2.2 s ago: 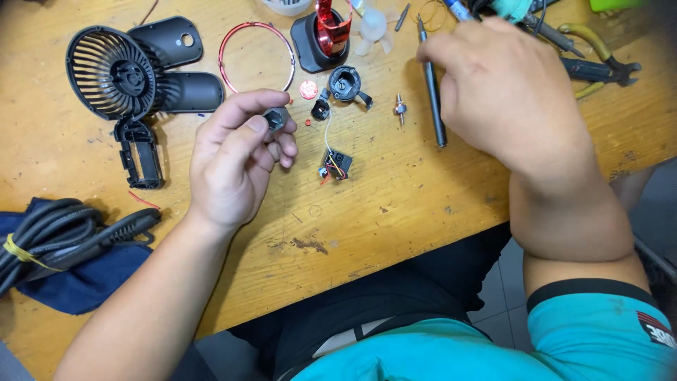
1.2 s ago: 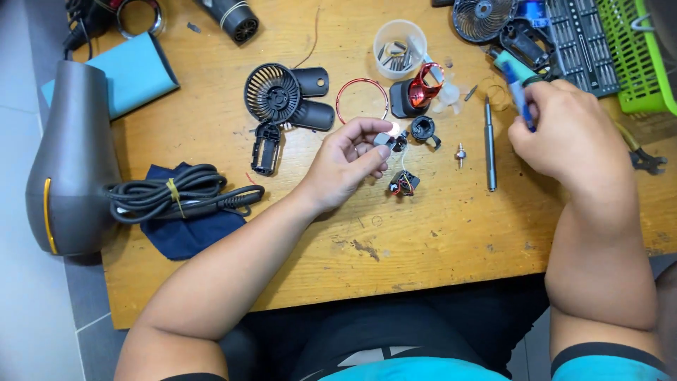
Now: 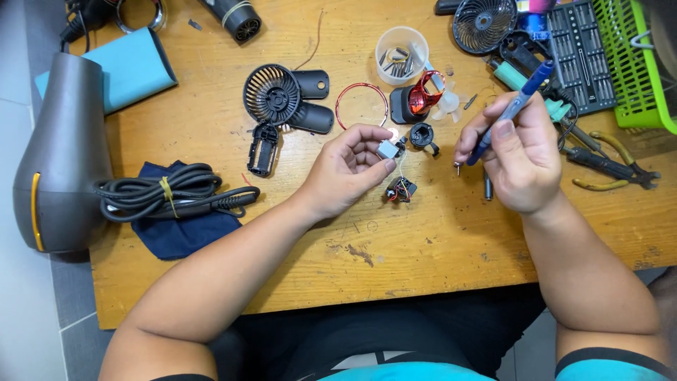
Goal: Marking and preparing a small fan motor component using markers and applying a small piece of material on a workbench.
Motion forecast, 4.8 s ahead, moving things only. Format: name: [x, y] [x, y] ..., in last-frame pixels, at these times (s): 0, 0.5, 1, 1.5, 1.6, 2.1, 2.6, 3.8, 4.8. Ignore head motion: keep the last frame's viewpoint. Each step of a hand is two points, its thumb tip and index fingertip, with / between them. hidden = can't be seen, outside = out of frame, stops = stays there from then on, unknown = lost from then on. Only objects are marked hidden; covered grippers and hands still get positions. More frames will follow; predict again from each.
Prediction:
small grey metal motor casing: [388, 150] [390, 154] [389, 159] [393, 153] [390, 149] [395, 158] [401, 165] stops
blue marker pen: [512, 110] [563, 130] [541, 146] [520, 153] [523, 153] [502, 157] [496, 180] [484, 191] [490, 189]
blue marker cap: [478, 151] [466, 133] stops
left hand: [392, 167]/[391, 138] [396, 171]/[392, 143] [398, 170]/[396, 148] [395, 168]/[402, 136] [391, 164]/[398, 134] [399, 170]/[394, 150] [395, 173]/[402, 151] [399, 174]/[402, 155] [398, 175]/[405, 158]
right hand: [499, 122]/[492, 115] [536, 139]/[533, 116] [522, 149]/[516, 137] [496, 154]/[501, 138] [491, 152]/[507, 137] [457, 153]/[470, 138] [446, 184]/[450, 165] [433, 185]/[441, 170] [436, 179]/[444, 170]

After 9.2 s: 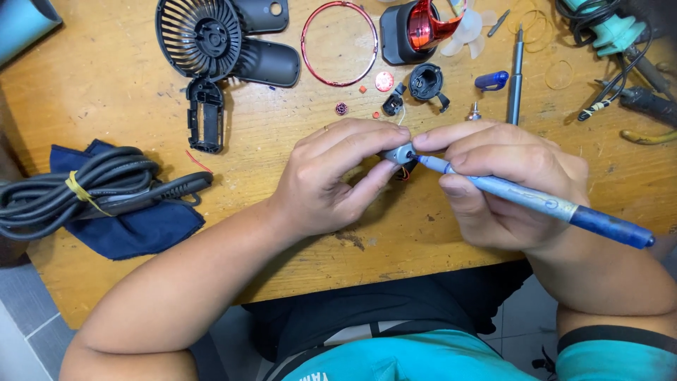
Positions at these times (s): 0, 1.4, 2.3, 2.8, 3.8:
blue marker pen: [532, 199] [527, 202] [530, 202] [528, 202] [546, 202]
right hand: [447, 175]/[456, 164] [439, 182]/[449, 167] [443, 178]/[452, 171] [441, 180]/[452, 166] [460, 189]/[464, 169]

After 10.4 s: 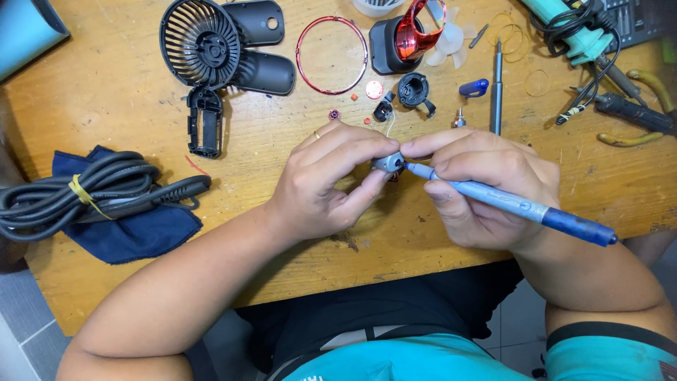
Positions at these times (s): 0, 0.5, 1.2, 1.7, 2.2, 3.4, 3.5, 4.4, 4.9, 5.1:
small grey metal motor casing: [389, 163] [389, 163] [388, 162] [380, 150] [388, 160] [381, 158] [386, 161] [396, 152] [371, 130] [376, 126]
blue marker pen: [510, 202] [513, 198] [518, 131] [493, 193] [529, 151] [519, 160] [507, 153] [480, 158] [471, 168] [479, 165]
left hand: [389, 167]/[394, 147] [387, 168]/[394, 145] [387, 163]/[394, 143] [386, 163]/[383, 134] [389, 165]/[393, 146] [395, 168]/[384, 143] [397, 170]/[388, 145] [390, 170]/[392, 135] [382, 150]/[374, 109] [383, 147]/[379, 107]
right hand: [429, 184]/[440, 170] [431, 178]/[440, 167] [446, 146]/[449, 137] [419, 179]/[429, 158] [450, 157]/[455, 146] [453, 151]/[457, 130] [446, 148]/[448, 125] [409, 172]/[450, 138] [419, 156]/[439, 142] [431, 146]/[443, 133]

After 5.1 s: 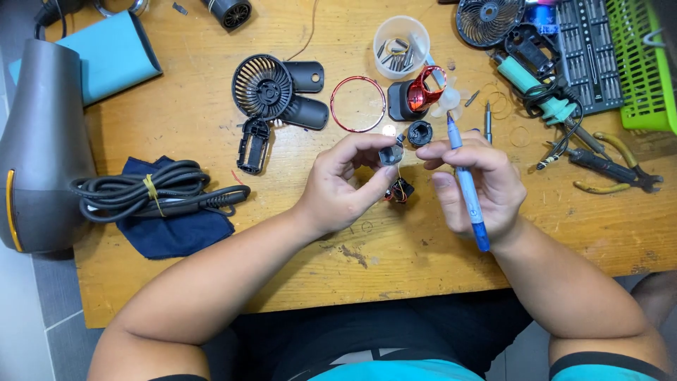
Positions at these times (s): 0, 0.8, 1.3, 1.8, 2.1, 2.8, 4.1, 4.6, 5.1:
small grey metal motor casing: [390, 155] [395, 171] [393, 167] [397, 179] [394, 172] [388, 168] [377, 168] [383, 166] [390, 157]
blue marker pen: [468, 183] [487, 189] [501, 183] [515, 191] [508, 199] [507, 195] [564, 135] [481, 158] [508, 187]
left hand: [395, 171]/[394, 140] [398, 183]/[399, 143] [383, 168]/[399, 148] [386, 184]/[404, 165] [380, 176]/[398, 157] [373, 167]/[398, 154] [364, 163]/[390, 159] [368, 165]/[389, 154] [372, 158]/[391, 145]
right hand: [432, 168]/[441, 159] [448, 171]/[441, 160] [464, 174]/[444, 158] [461, 187]/[458, 170] [455, 194]/[458, 178] [478, 195]/[473, 176] [559, 127]/[595, 85] [463, 141]/[468, 128] [477, 181]/[480, 162]

